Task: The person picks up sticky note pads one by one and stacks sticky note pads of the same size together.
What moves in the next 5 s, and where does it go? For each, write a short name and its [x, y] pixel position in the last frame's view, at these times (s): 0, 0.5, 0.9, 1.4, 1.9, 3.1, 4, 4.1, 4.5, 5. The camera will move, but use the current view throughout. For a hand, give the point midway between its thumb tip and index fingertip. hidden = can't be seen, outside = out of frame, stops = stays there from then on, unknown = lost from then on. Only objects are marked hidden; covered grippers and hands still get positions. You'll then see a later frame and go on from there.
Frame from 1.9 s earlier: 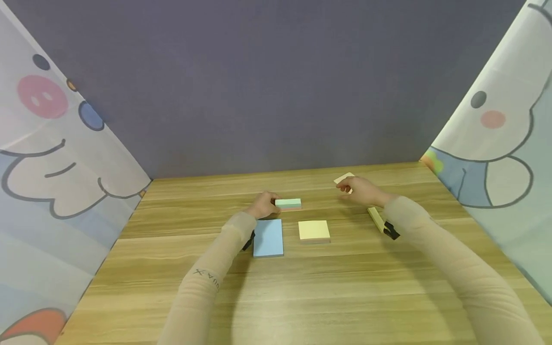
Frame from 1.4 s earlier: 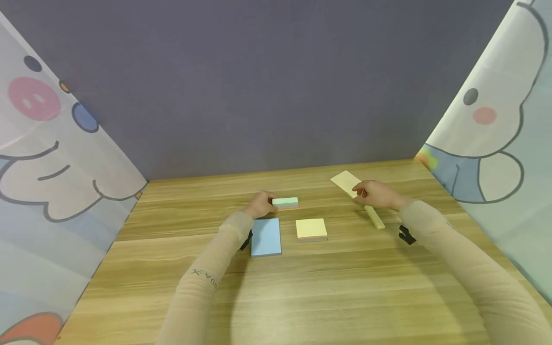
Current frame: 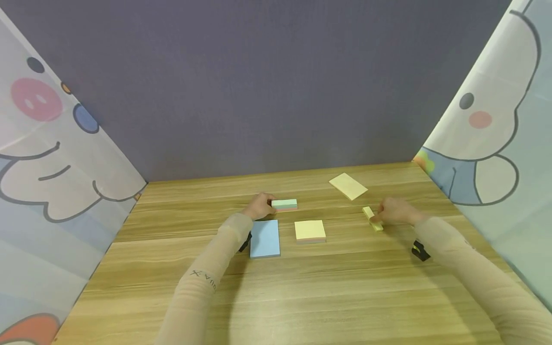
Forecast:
narrow yellow sticky note pad: [373, 218] [373, 219] [372, 218] [370, 217] [368, 217] [356, 204] [338, 192] [336, 191] [326, 190] [317, 191]
right hand: [382, 223] [384, 226] [381, 229] [380, 229] [378, 229] [370, 214] [347, 197] [345, 196] [335, 194] [324, 194]

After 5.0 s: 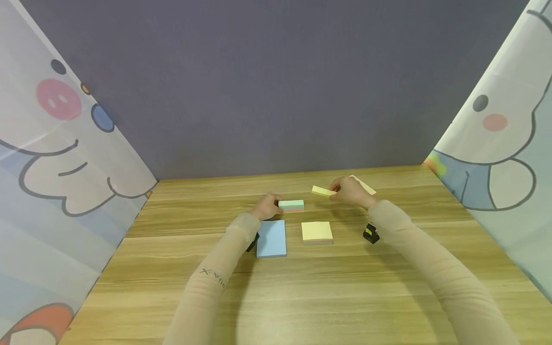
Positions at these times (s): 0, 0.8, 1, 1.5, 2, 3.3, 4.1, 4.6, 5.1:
narrow yellow sticky note pad: [324, 192] [311, 194] [306, 194] [299, 195] [293, 198] [288, 200] stops
right hand: [331, 196] [317, 198] [313, 198] [305, 199] [300, 202] [294, 204] stops

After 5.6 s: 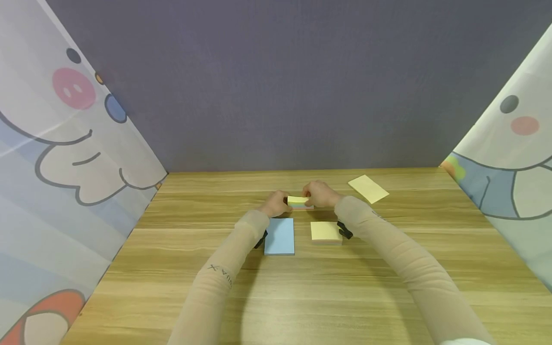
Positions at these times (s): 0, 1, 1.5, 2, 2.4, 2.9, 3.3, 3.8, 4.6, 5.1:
left hand: [292, 210] [293, 207] [290, 206] [281, 204] [277, 202] [272, 219] [270, 234] [268, 240] stops
right hand: [304, 204] [304, 204] [307, 199] [309, 192] [307, 197] [303, 221] [295, 248] [293, 258] stops

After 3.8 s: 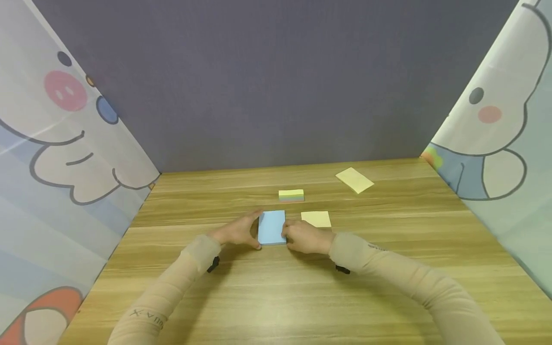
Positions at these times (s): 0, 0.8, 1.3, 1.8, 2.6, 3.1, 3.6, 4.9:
right hand: [284, 246] [287, 248] [287, 247] [284, 248] [308, 206] [348, 176] [364, 179] [362, 189]

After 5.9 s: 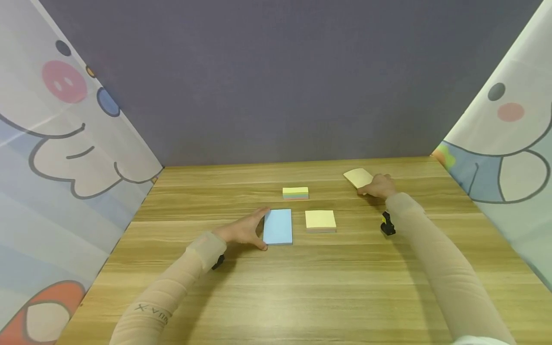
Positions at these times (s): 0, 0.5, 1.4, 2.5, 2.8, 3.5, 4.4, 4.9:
large yellow sticky note pad: [361, 180] [362, 179] [364, 174] [360, 169] [359, 168] [351, 167] [337, 167] [327, 176]
right hand: [368, 193] [370, 191] [374, 184] [370, 176] [369, 175] [362, 174] [347, 174] [337, 183]

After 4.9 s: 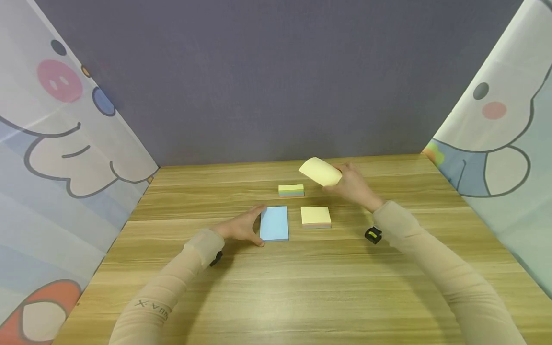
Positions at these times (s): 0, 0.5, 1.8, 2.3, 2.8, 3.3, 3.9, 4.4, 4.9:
large yellow sticky note pad: [321, 172] [311, 181] [290, 218] [283, 217] [280, 216] [275, 218] stops
right hand: [330, 179] [321, 188] [300, 225] [294, 227] [292, 225] [285, 228] [280, 231] [278, 235] [276, 237]

